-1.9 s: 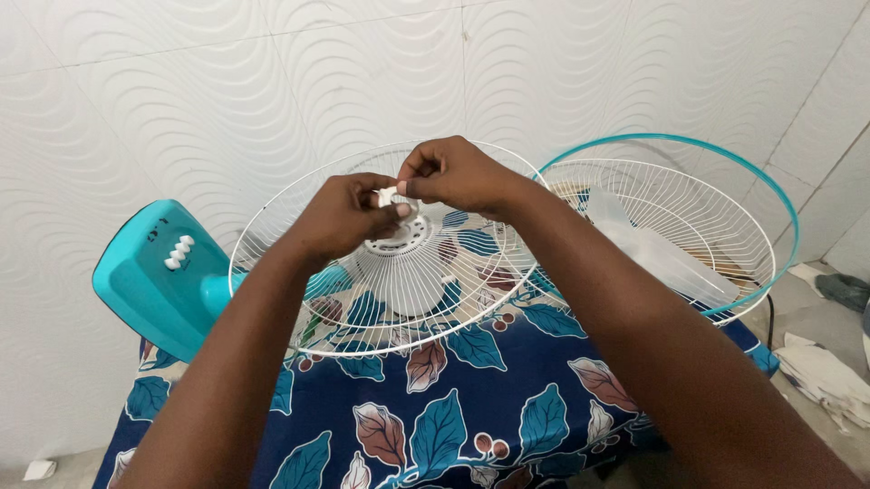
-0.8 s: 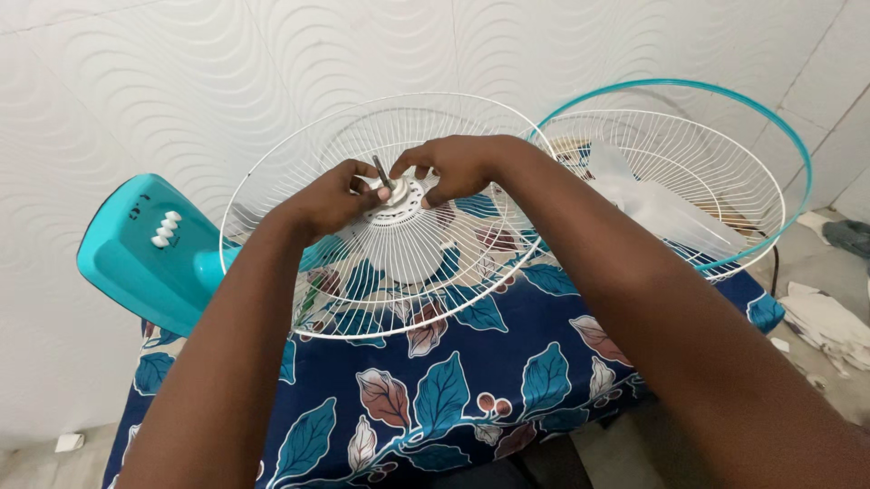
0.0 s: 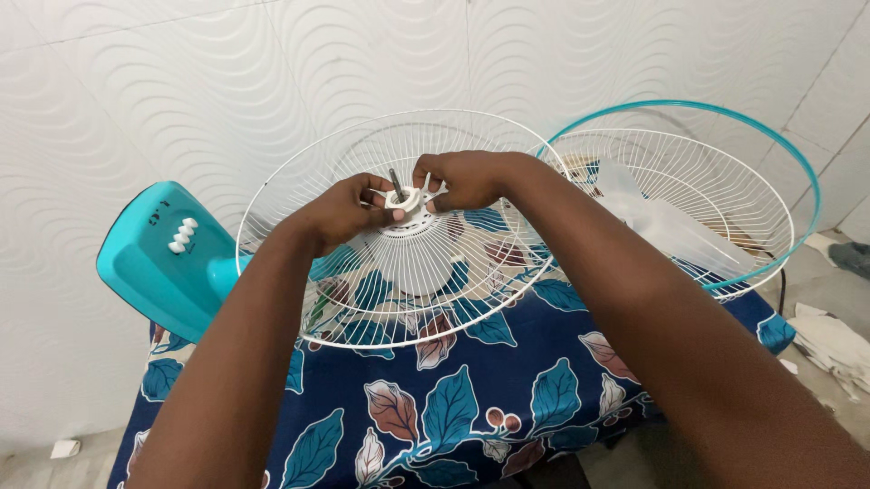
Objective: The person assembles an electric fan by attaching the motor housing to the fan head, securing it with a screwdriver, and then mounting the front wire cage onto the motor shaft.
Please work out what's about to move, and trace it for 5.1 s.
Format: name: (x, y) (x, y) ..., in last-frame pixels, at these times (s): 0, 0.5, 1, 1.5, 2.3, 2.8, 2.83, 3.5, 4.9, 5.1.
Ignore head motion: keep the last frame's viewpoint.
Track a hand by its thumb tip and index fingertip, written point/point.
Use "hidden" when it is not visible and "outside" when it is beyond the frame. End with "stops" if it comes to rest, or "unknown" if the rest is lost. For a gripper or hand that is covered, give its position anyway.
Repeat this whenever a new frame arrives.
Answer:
left hand: (404, 220)/(397, 192) (399, 228)/(397, 195) (403, 219)/(393, 195) (385, 221)/(390, 178) (386, 217)/(385, 186) (386, 217)/(386, 186) (386, 214)/(386, 187) (393, 218)/(380, 192) (398, 228)/(403, 204) (406, 227)/(388, 208)
right hand: (434, 214)/(421, 185) (434, 214)/(415, 185) (432, 215)/(421, 192) (436, 227)/(415, 173) (435, 236)/(424, 195) (436, 236)/(413, 185) (437, 237)/(421, 194) (439, 235)/(420, 190) (441, 237)/(413, 185) (442, 237)/(429, 207)

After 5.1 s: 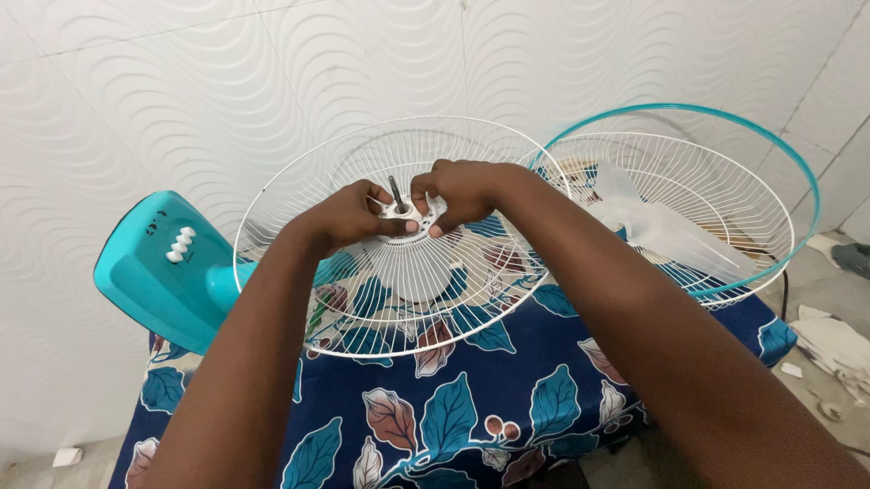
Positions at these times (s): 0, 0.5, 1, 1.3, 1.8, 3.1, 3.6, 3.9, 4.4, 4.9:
left hand: (402, 231)/(385, 211) (404, 233)/(388, 206) (408, 227)/(394, 208) (408, 233)/(397, 210) (386, 230)/(399, 211) (395, 229)/(391, 208) (413, 230)/(387, 224) (395, 233)/(388, 209) (400, 231)/(386, 207) (426, 228)/(376, 231)
right hand: (438, 240)/(426, 210) (439, 241)/(426, 212) (437, 240)/(423, 212) (437, 242)/(408, 195) (436, 241)/(420, 210) (439, 243)/(407, 198) (437, 243)/(413, 199) (435, 243)/(423, 214) (437, 245)/(403, 203) (437, 247)/(403, 201)

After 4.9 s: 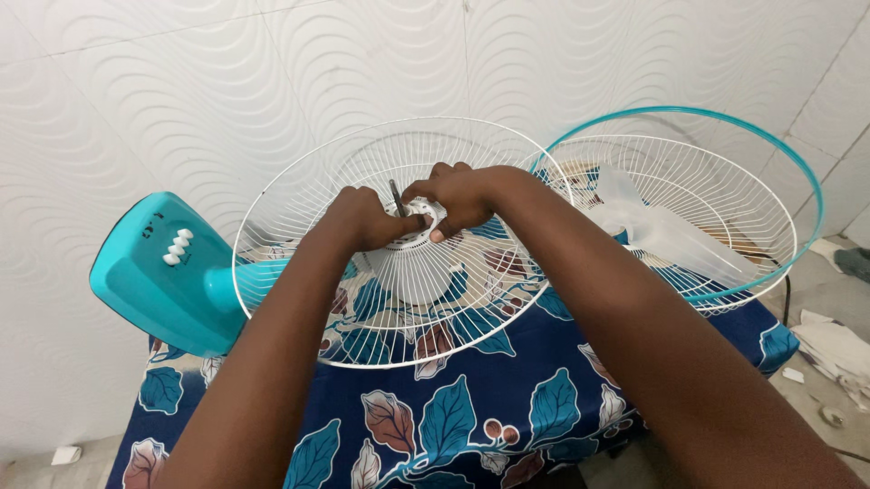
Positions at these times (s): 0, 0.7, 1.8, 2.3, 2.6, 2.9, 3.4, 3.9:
left hand: (425, 227)/(376, 231) (390, 230)/(395, 206) (371, 223)/(377, 216) (417, 233)/(372, 233) (415, 234)/(377, 223) (409, 236)/(372, 228) (389, 228)/(398, 206) (384, 226)/(389, 206)
right hand: (436, 246)/(403, 200) (436, 245)/(422, 213) (441, 249)/(413, 198) (435, 239)/(413, 198) (438, 243)/(415, 199) (440, 243)/(417, 200) (436, 243)/(425, 217) (440, 243)/(405, 195)

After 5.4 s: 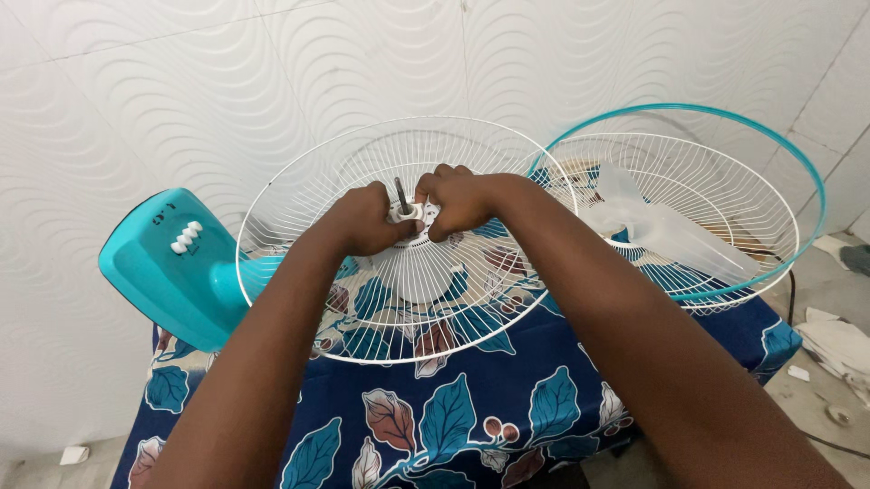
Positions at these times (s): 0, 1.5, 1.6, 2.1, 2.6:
left hand: (419, 231)/(379, 213) (397, 231)/(404, 210) (397, 230)/(404, 211) (369, 214)/(389, 201) (383, 221)/(389, 207)
right hand: (438, 242)/(423, 201) (451, 240)/(435, 215) (450, 241)/(433, 215) (438, 249)/(434, 232) (436, 251)/(422, 198)

